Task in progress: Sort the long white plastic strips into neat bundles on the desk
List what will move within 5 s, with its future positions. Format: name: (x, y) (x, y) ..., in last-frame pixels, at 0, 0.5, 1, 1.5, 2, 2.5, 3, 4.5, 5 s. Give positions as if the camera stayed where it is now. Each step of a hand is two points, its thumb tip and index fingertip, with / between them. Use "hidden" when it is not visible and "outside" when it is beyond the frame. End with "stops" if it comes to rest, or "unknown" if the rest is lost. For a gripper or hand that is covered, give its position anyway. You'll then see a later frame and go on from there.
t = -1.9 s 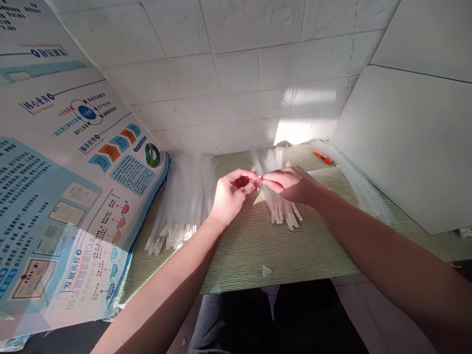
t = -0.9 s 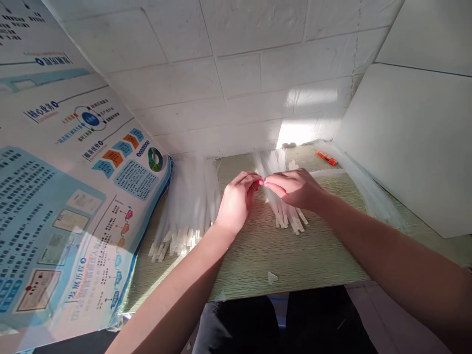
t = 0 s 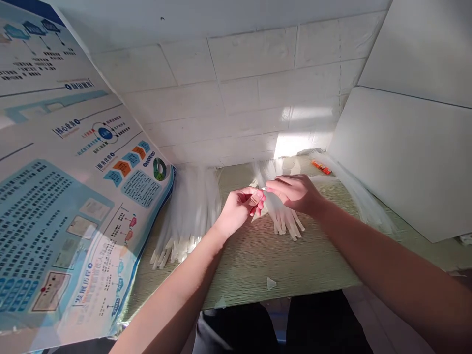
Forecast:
bundle of long white plastic strands: (313, 179) (314, 180) (311, 183) (311, 179) (289, 164) (288, 151) (273, 165) (261, 171) (255, 170)
left hand: (265, 192)/(264, 206) (261, 196)/(261, 185) (259, 197)/(264, 192) (266, 202)/(262, 203) (260, 198)/(255, 199) (267, 202)/(262, 202) (271, 202)/(271, 205) (253, 190)/(242, 164) (246, 186)/(232, 160)
right hand: (273, 188)/(275, 196) (274, 187)/(274, 193) (271, 192)/(273, 198) (277, 190)/(274, 198) (274, 178)/(295, 154) (269, 184)/(278, 193) (269, 188)/(270, 194) (263, 202)/(269, 210) (261, 205)/(264, 213)

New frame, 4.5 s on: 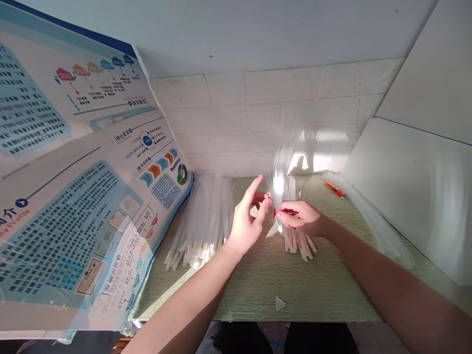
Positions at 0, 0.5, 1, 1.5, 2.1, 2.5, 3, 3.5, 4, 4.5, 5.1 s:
bundle of long white plastic strands: (278, 185) (273, 183) (273, 182) (276, 182) (274, 183) (272, 187) (270, 186) (273, 181) (272, 183) (273, 188) (278, 199)
left hand: (270, 203)/(261, 177) (265, 198)/(254, 172) (268, 199)/(260, 176) (270, 200)/(253, 175) (278, 201)/(278, 211) (274, 202)/(273, 212) (272, 203)/(271, 213) (277, 207)/(276, 210) (275, 204)/(277, 206) (279, 206)/(281, 206) (278, 205)/(276, 197)
right hand: (278, 215)/(283, 224) (276, 218)/(278, 226) (276, 218)/(281, 227) (277, 216)/(283, 227) (276, 219)/(284, 229) (275, 219)/(273, 226) (274, 219)/(281, 230) (273, 218)/(276, 229) (276, 218)/(279, 227) (276, 223)/(284, 233) (276, 224)/(281, 229)

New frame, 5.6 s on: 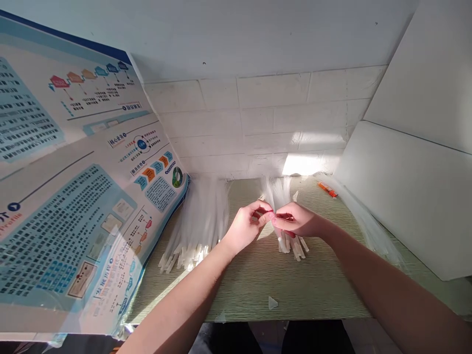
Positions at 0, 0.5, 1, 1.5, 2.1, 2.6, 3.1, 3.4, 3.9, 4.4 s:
bundle of long white plastic strands: (273, 206) (278, 209) (278, 210) (281, 214) hidden hidden hidden hidden hidden hidden
left hand: (276, 215)/(273, 215) (276, 219)/(280, 213) (277, 225)/(283, 216) (281, 235)/(282, 224) (308, 271)/(301, 219) (311, 270)/(303, 232) (307, 258)/(304, 236) (311, 266)/(307, 246) (334, 307)/(333, 275) (355, 317)/(346, 332)
right hand: (271, 221)/(288, 234) (281, 221)/(295, 219) (280, 217)/(298, 214) (291, 205)/(298, 209) (290, 206)/(290, 206) (290, 204)/(290, 204) (289, 203)/(288, 205) (290, 203)/(292, 208) (293, 195)/(298, 202) (291, 195)/(290, 200)

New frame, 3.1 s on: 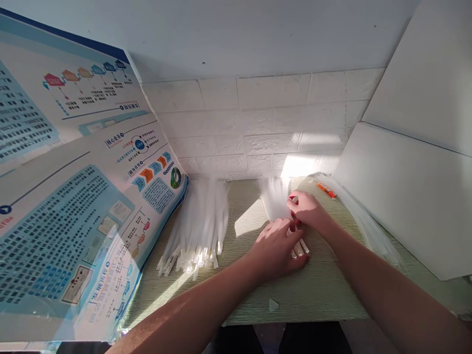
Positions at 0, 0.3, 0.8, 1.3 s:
left hand: (307, 259)/(304, 238) (312, 267)/(307, 247) (335, 308)/(333, 276) (355, 318)/(347, 334)
right hand: (288, 204)/(288, 206) (289, 204)/(291, 209) (292, 196)/(297, 203) (291, 196)/(290, 201)

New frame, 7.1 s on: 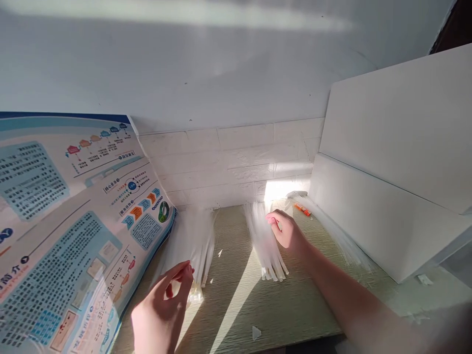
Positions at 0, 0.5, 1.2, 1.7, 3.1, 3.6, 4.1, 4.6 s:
bundle of long white plastic strands: (198, 244) (231, 209) (263, 207) (264, 205) (288, 214) (299, 226) (289, 221) (289, 223)
left hand: (191, 272)/(188, 269) (214, 260)/(211, 257) (266, 234)/(266, 228) (264, 237)/(266, 232) (255, 238)/(262, 234) (257, 236)/(260, 236) (257, 236)/(257, 247) (256, 239)/(258, 248)
right hand: (274, 222)/(267, 223) (266, 234)/(256, 216) (270, 226)/(266, 205) (260, 234)/(254, 231) (255, 236)/(250, 235) (266, 231)/(269, 240) (268, 236)/(268, 247) (267, 244)/(267, 253)

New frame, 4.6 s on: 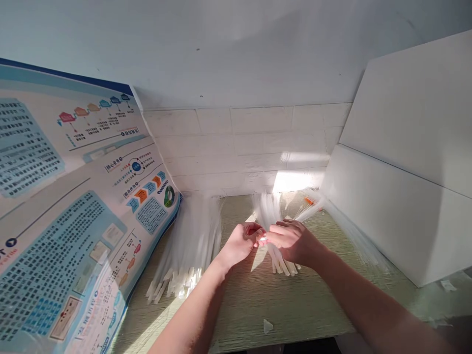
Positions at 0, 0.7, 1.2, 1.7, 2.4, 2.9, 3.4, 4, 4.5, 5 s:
bundle of long white plastic strands: (303, 216) (311, 225) (311, 224) (314, 224) (315, 221) (313, 222) (314, 222) (312, 218) (312, 222) (310, 214)
left hand: (267, 231)/(268, 240) (265, 230)/(272, 228) (267, 229)/(272, 228) (268, 233)/(275, 232) (270, 231)/(274, 228) (263, 229)/(272, 226) (261, 228)/(270, 221) (267, 228)/(267, 230) (260, 231)/(269, 232) (263, 227)/(263, 238)

